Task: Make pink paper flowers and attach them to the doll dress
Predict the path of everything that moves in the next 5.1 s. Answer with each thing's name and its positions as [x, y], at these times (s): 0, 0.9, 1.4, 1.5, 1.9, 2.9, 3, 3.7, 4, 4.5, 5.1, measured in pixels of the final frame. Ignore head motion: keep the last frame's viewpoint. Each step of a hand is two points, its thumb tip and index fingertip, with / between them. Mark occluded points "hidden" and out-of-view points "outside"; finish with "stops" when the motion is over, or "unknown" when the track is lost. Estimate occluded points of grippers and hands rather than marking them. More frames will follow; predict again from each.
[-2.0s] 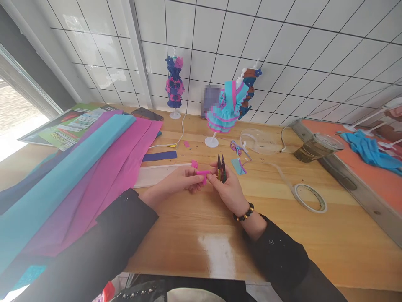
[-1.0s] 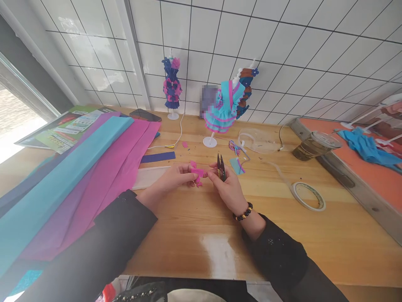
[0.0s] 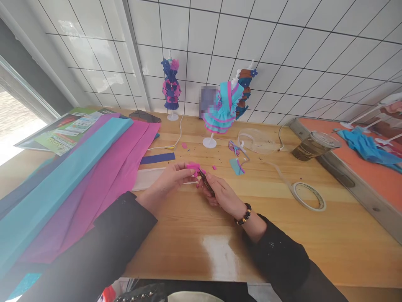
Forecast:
small folded pink paper piece: [193, 169] [196, 176] [197, 176] [197, 176] [197, 177] [195, 180] [195, 180] [199, 172] [199, 174] [199, 175] [198, 178]
left hand: [197, 172]/[200, 172] [200, 178]/[198, 182] [200, 179]/[199, 182] [200, 179]/[198, 182] [200, 179]/[199, 182] [197, 183]/[197, 187] [197, 183]/[196, 188] [200, 176]/[200, 178] [199, 178]/[200, 181] [200, 180]/[201, 184] [199, 182]/[199, 186]
right hand: [207, 173]/[202, 187] [207, 174]/[205, 188] [206, 174]/[202, 189] [206, 174]/[203, 189] [206, 174]/[202, 189] [204, 179]/[206, 194] [204, 179]/[206, 195] [208, 174]/[206, 190] [207, 174]/[205, 189] [206, 175]/[206, 190] [205, 178]/[206, 193]

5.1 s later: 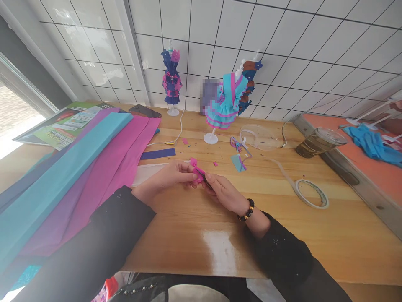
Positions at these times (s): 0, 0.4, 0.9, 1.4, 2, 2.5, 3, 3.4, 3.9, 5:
left hand: [199, 178]/[200, 182] [200, 177]/[199, 182] [202, 175]/[201, 182] [201, 175]/[200, 182] [201, 175]/[199, 181] [201, 173]/[200, 180] [200, 171]/[200, 179] [199, 171]/[200, 178] [198, 167]/[199, 177] [199, 172]/[199, 177]

